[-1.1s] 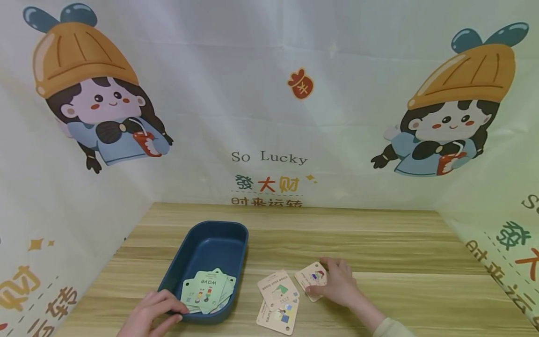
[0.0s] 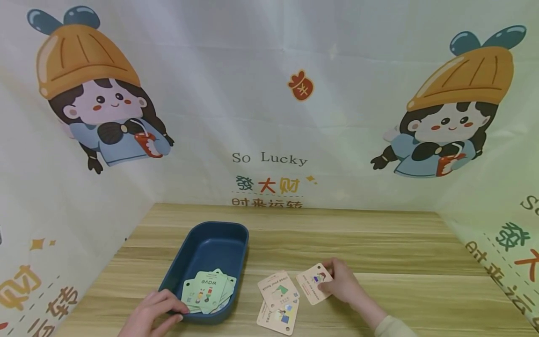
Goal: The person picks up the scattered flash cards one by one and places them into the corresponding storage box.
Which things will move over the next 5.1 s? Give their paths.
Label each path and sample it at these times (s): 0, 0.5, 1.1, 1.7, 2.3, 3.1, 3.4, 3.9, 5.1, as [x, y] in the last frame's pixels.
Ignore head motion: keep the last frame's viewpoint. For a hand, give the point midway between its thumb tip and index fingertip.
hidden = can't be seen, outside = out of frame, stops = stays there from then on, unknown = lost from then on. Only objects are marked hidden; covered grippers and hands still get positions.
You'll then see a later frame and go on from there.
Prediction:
beige flash card with a red and blue figure: [316, 284] [315, 284] [313, 273] [311, 268] [308, 258] [305, 247] [302, 243] [298, 234] [280, 217]
right hand: [312, 269] [314, 267] [315, 261] [312, 256] [310, 247] [307, 237] [305, 232] [301, 225] [285, 210]

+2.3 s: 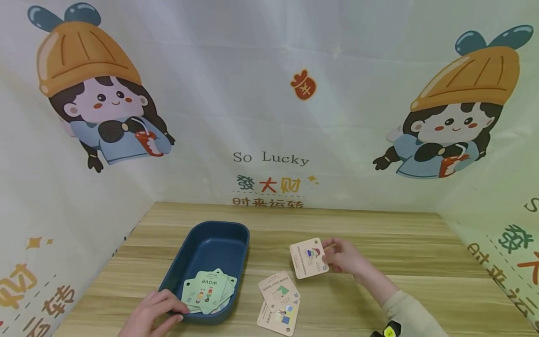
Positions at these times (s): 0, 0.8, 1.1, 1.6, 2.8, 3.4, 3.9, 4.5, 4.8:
beige flash card with a red and blue figure: [309, 258] [306, 247] [303, 243] [300, 235] [281, 218] [267, 215] [250, 220] [231, 228] [223, 235]
right hand: [311, 247] [308, 237] [306, 233] [303, 225] [286, 210] [273, 208] [258, 211] [240, 216] [233, 222]

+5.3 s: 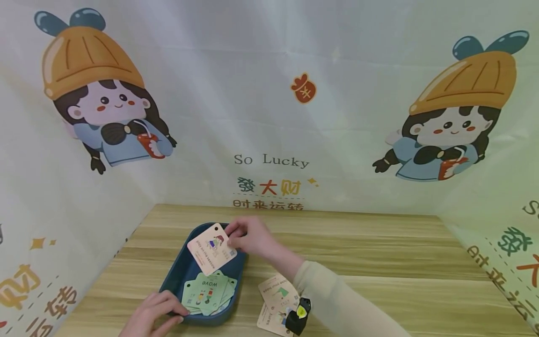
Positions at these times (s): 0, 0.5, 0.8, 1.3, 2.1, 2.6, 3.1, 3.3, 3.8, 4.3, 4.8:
beige flash card with a red and blue figure: [212, 249] [206, 263] [203, 270] [209, 295] stops
right hand: [224, 234] [218, 246] [215, 251] [213, 254] [225, 251] [232, 253] [239, 257] [241, 258] [248, 260] [254, 263] [262, 267]

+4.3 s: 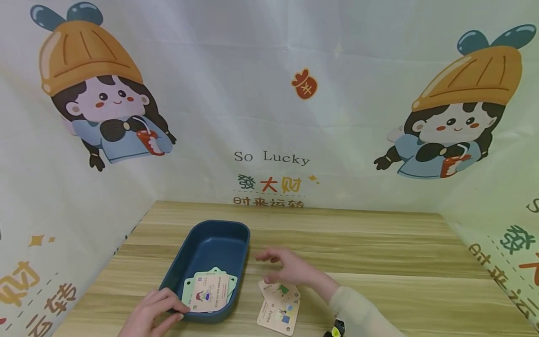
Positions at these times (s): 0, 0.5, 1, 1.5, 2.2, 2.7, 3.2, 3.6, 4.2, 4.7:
right hand: [255, 261] [263, 265] [267, 269] [268, 273] [272, 276] [270, 276] [269, 277] [271, 280] [271, 278] [273, 271]

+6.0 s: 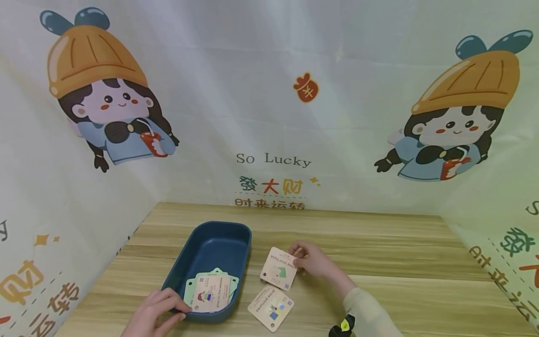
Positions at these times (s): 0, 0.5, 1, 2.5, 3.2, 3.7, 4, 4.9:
beige flash card with a green book picture: [280, 269] [280, 257] [280, 245] [273, 213] [265, 204] [254, 204] [249, 204] [229, 221]
right hand: [284, 253] [286, 245] [287, 237] [282, 209] [274, 202] [264, 202] [260, 202] [243, 212]

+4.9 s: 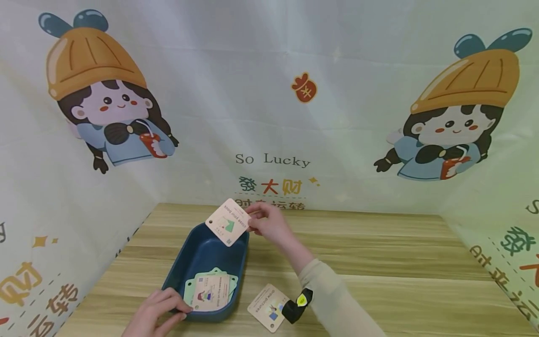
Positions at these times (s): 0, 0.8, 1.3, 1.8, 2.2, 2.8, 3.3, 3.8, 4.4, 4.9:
beige flash card with a green book picture: [228, 222] [215, 232] [209, 246] [214, 290] stops
right hand: [242, 212] [231, 221] [223, 230] [221, 235] [221, 234] [223, 228] [228, 225] [234, 226] [243, 240] [249, 256]

